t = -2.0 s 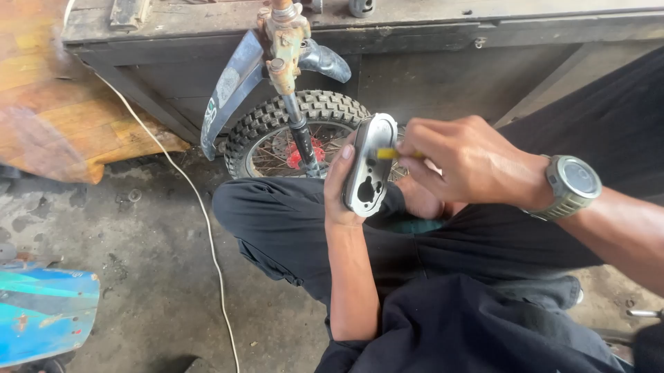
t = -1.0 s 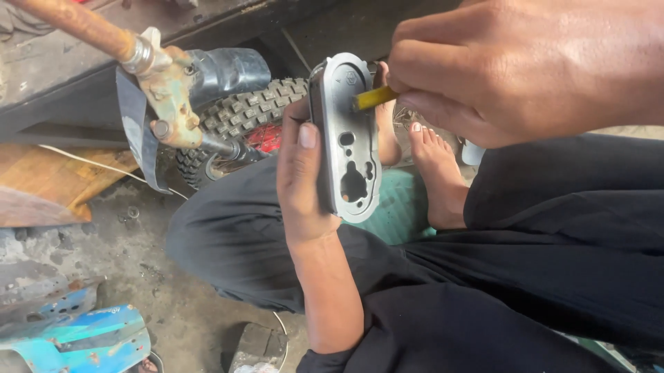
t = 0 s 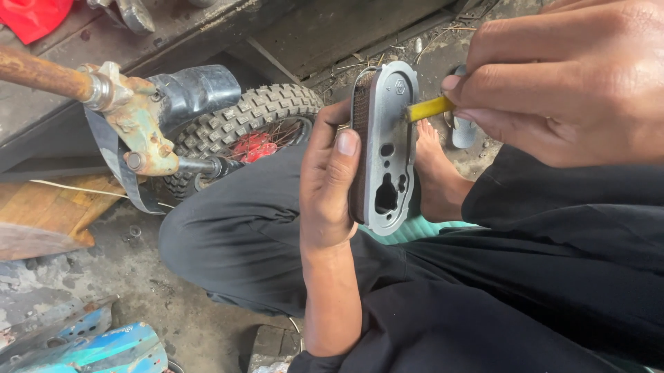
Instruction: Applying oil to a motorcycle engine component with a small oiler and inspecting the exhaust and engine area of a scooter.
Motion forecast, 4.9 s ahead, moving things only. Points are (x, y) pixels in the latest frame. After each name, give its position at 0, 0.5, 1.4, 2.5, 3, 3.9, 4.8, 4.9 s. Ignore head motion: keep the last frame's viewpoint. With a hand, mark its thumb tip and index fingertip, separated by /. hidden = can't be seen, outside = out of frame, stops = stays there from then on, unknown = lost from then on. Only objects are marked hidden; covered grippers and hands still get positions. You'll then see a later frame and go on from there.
oval metal air filter: (386, 148) (433, 109) (424, 64) (337, 225) (352, 215) (343, 222) (351, 199) (356, 199)
small yellow-handled brush: (434, 107) (497, 62) (475, 26) (368, 232) (386, 211) (378, 188) (385, 194) (391, 191)
left hand: (348, 136)/(367, 104) (399, 95)/(418, 61) (393, 42)/(411, 15) (300, 218)/(320, 194) (322, 208)/(343, 182) (313, 212)/(333, 183) (322, 197)/(330, 160) (327, 198)/(336, 158)
right hand: (449, 93)/(469, 100) (513, 40)/(545, 58) (492, 22)/(503, 21) (390, 238)/(411, 235) (402, 220)/(412, 214) (395, 201)/(413, 203) (407, 198)/(400, 192) (416, 195)/(407, 189)

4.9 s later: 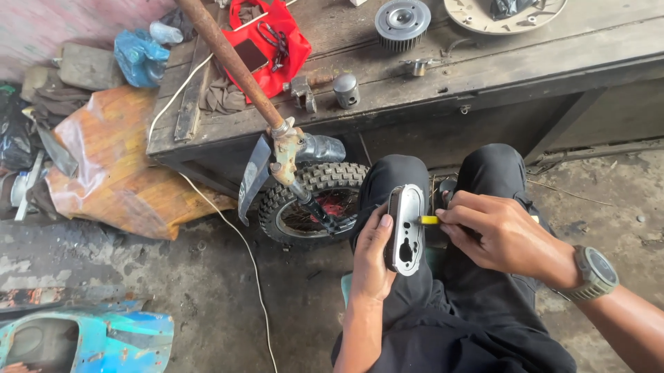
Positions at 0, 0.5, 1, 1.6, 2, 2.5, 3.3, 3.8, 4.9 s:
oval metal air filter: (406, 229) (426, 227) (443, 236) (399, 232) (375, 226) (366, 222) (374, 219) (373, 221) (333, 211)
small yellow-handled brush: (432, 220) (454, 219) (471, 223) (420, 230) (393, 215) (386, 208) (391, 208) (393, 204) (336, 204)
left hand: (388, 217)/(400, 201) (404, 213)/(419, 197) (421, 222)/(431, 204) (381, 223)/(391, 200) (361, 221)/(370, 197) (351, 217)/(360, 196) (360, 213)/(367, 194) (359, 215)/(367, 197) (319, 208)/(331, 191)
right hand: (447, 226)/(442, 221) (468, 226)/(462, 219) (486, 230)/(479, 220) (433, 235)/(428, 227) (405, 221)/(409, 224) (398, 213)/(403, 217) (404, 213)/(412, 219) (406, 208)/(411, 214) (346, 208)/(352, 212)

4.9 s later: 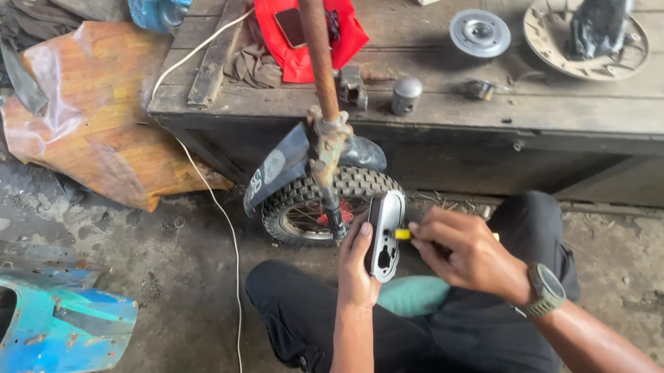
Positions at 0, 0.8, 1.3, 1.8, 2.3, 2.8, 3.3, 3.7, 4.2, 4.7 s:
oval metal air filter: (386, 235) outside outside (55, 98) (185, 93) (198, 82) (179, 75) (179, 75) (179, 75) hidden
small yellow-handled brush: (406, 234) outside outside (44, 79) (216, 100) (261, 115) (215, 84) (215, 84) hidden hidden
left hand: (367, 228)/(379, 209) outside/(29, 108) outside (39, 108)/(68, 106) (173, 88)/(187, 109) (193, 89)/(193, 90) (50, 21)/(92, 34) outside outside outside
right hand: (412, 239)/(417, 244) outside outside (36, 94)/(81, 86) (217, 102)/(226, 102) (266, 105)/(273, 105) outside outside outside outside

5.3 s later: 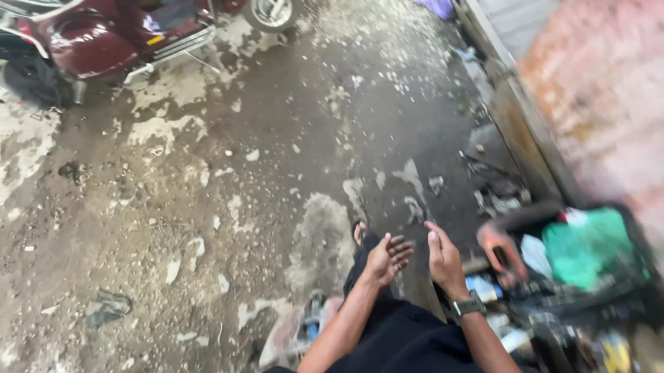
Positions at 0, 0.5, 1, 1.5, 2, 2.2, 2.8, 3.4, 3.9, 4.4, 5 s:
left hand: (389, 235)/(404, 238) (260, 131)/(275, 128) (156, 168)/(165, 163) (67, 157)/(78, 150) outside outside outside outside outside outside outside
right hand: (433, 231)/(426, 219) (278, 98)/(275, 101) (146, 94)/(150, 99) (49, 86)/(55, 91) outside outside outside outside outside outside outside

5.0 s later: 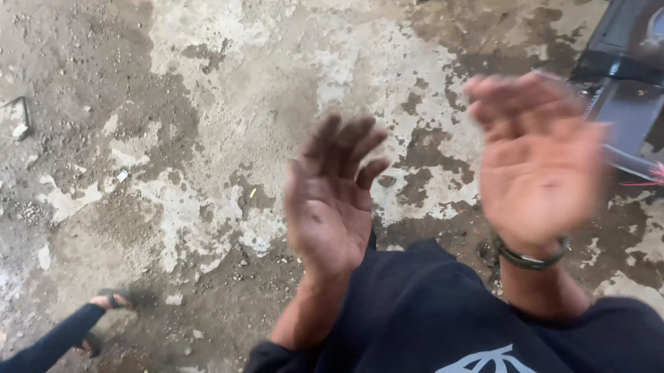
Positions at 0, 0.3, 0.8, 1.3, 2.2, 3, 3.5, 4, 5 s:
left hand: (289, 166)/(335, 117) (200, 49)/(243, 1) outside (190, 5)/outside (111, 33)/(120, 29) outside outside outside (5, 22)/(17, 27)
right hand: (607, 131)/(531, 88) (467, 6)/outside outside outside outside outside outside outside outside/(4, 21)

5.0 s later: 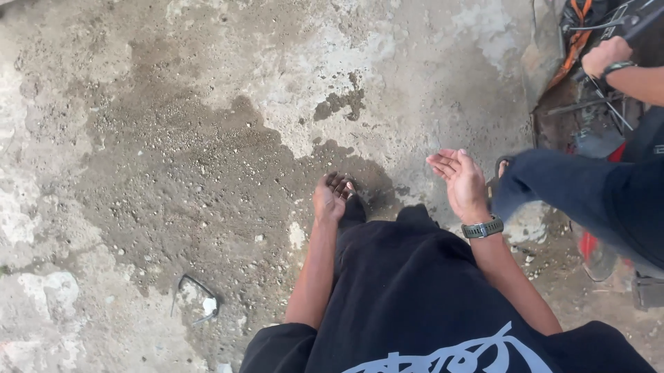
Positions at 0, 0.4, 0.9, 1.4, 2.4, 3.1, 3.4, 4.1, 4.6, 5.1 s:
left hand: (328, 175)/(336, 173) (379, 207)/(387, 203) (427, 244)/(431, 235) (447, 326)/(449, 317) (603, 276)/(613, 269) outside outside outside outside outside/(643, 89)
right hand: (463, 149)/(442, 151) (511, 187)/(488, 191) (564, 217)/(538, 222) (600, 269)/(574, 273) outside outside outside outside outside unknown

